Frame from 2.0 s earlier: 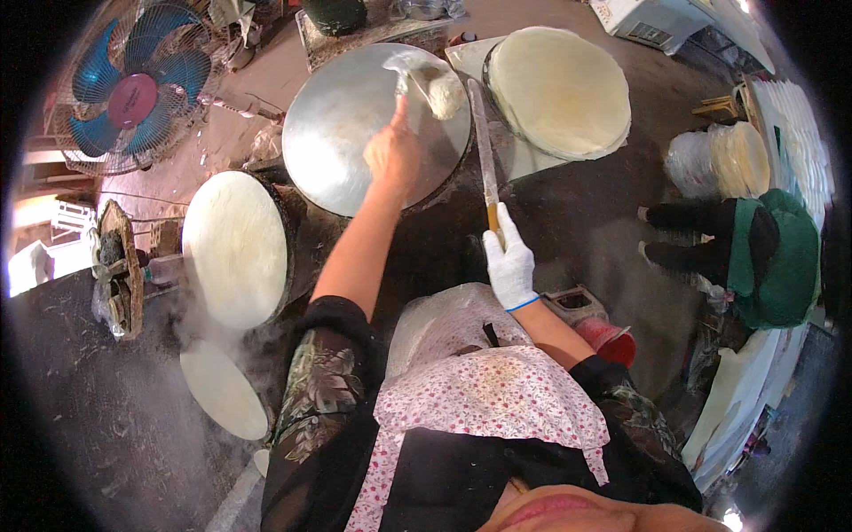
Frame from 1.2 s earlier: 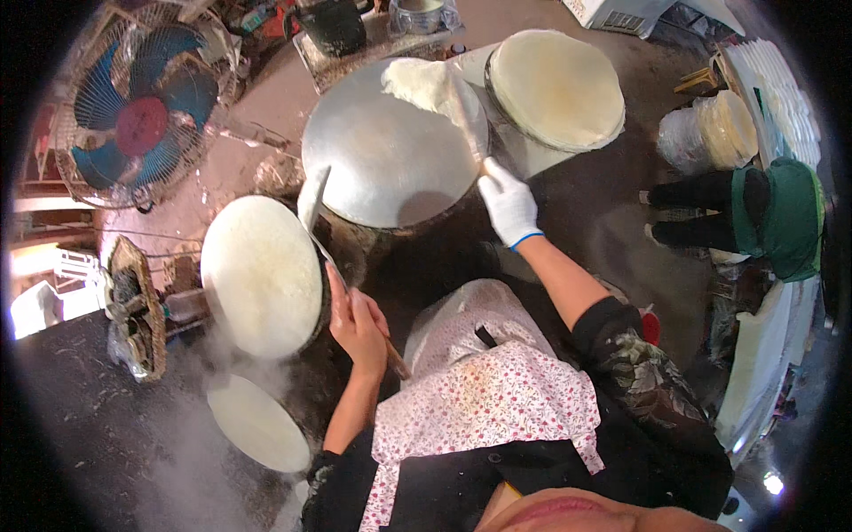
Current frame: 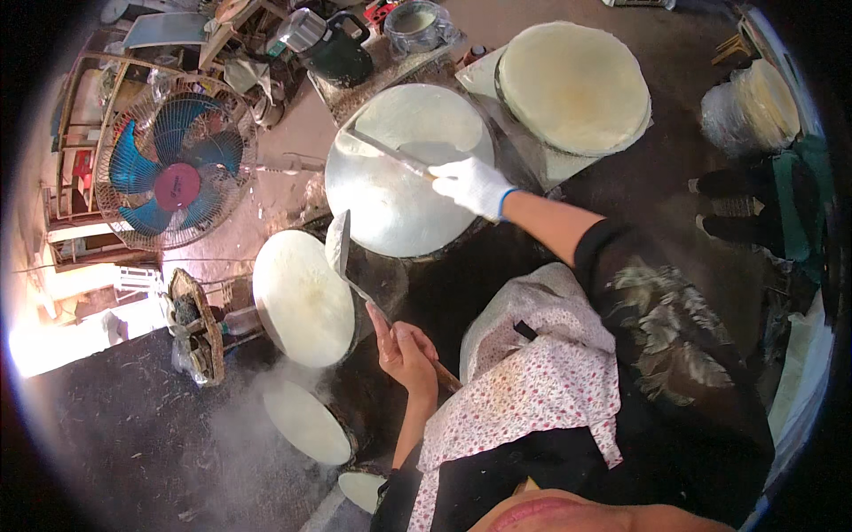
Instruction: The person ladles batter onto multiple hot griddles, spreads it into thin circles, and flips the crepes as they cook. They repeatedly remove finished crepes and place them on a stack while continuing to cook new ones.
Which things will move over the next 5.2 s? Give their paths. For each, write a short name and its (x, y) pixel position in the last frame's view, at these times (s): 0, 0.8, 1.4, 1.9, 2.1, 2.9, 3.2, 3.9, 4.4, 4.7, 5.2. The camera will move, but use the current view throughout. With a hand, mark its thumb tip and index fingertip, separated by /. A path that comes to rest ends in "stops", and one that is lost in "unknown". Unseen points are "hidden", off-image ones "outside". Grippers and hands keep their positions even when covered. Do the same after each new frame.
metal ladle with wooden handle: (362, 294) (404, 315) (414, 319) (422, 335) (427, 335) (390, 288) (415, 309) (301, 423) (356, 407) (365, 391) (386, 388)
long metal spatula with wooden handle: (402, 158) (429, 157) (387, 192) (404, 198) (385, 203) (418, 189) (459, 221) (366, 243) (434, 249) (384, 263) (477, 234)
left hand: (399, 328)/(368, 303) (441, 334)/(409, 319) (449, 339)/(417, 327) (455, 349)/(425, 339) (459, 353)/(430, 343) (425, 301)/(395, 291) (448, 334)/(419, 316) (327, 437)/(318, 409) (375, 422)/(382, 414) (381, 407)/(389, 405) (405, 402)/(413, 401)
right hand: (445, 183)/(439, 171) (453, 171)/(450, 164) (452, 193)/(439, 184) (451, 191)/(442, 186) (443, 192)/(434, 188) (476, 180)/(460, 173) (533, 211)/(511, 199) (386, 285)/(370, 249) (447, 272)/(433, 241) (421, 290)/(407, 259) (485, 265)/(475, 238)

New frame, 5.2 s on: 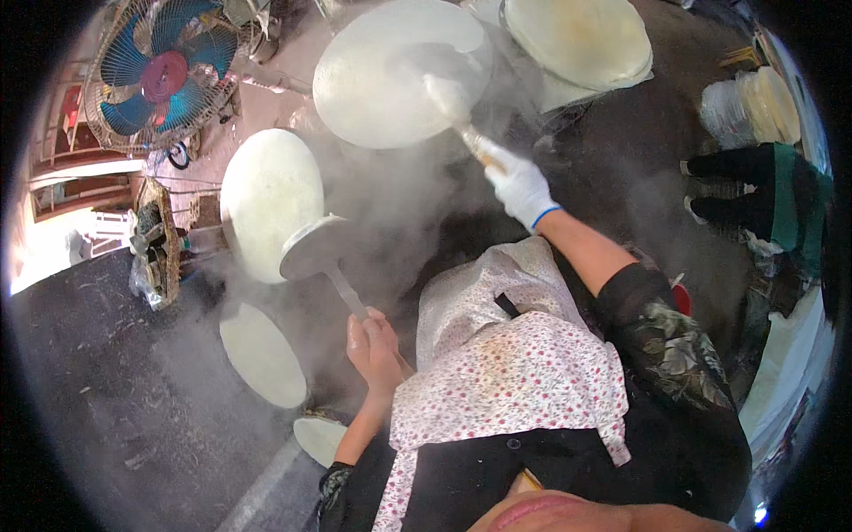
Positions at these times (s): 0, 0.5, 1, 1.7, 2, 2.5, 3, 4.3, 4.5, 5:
metal ladle with wooden handle: (346, 293) (379, 291) (380, 253) (385, 252) (366, 274) (364, 290) (391, 302) (364, 195) (342, 218) (326, 306)
long metal spatula with wooden handle: (466, 130) (426, 108) (465, 105) (447, 62) (453, 52) (426, 82) (441, 51) (499, 132) (507, 89) (426, 187)
left hand: (367, 312)/(377, 312) (405, 310)/(416, 310) (420, 282)/(432, 284) (416, 276)/(424, 279) (387, 297)/(400, 298) (382, 313)/(395, 313) (410, 327)/(418, 322) (360, 203)/(367, 185) (340, 230)/(350, 207) (326, 310)/(326, 301)
right hand: (472, 164)/(464, 136) (469, 149)/(454, 128) (500, 130)/(487, 105) (474, 105)/(470, 88) (480, 94)/(481, 78) (474, 115)/(474, 97) (485, 110)/(480, 89) (492, 131)/(480, 120) (498, 106)/(491, 92) (483, 221)/(475, 197)

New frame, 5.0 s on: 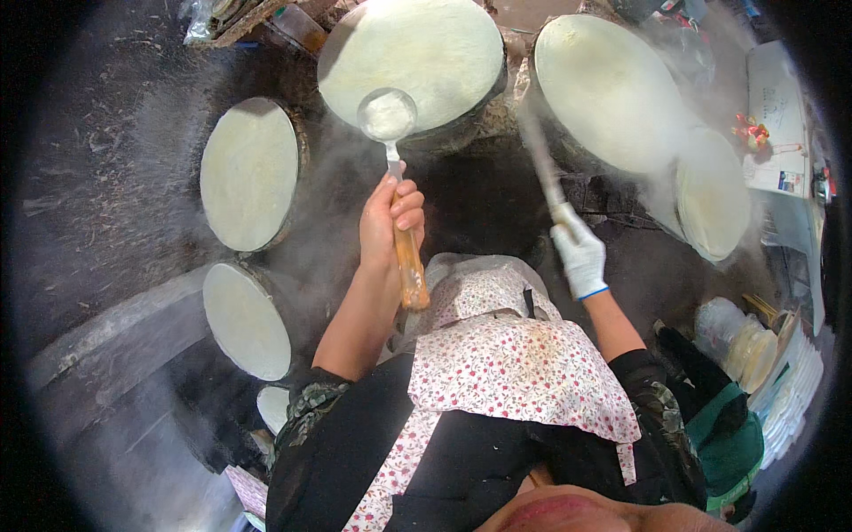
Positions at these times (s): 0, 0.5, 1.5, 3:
metal ladle with wooden handle: (395, 170) (433, 126) (412, 322) (538, 470)
long metal spatula with wooden handle: (542, 160) (487, 139) (487, 129) (406, 446)
left hand: (391, 173)/(400, 166) (438, 129)/(442, 129) (408, 345)/(412, 310) (546, 470)/(529, 467)
right hand: (560, 222)/(567, 201) (525, 207)/(527, 179) (532, 189)/(526, 165) (440, 419)/(436, 428)

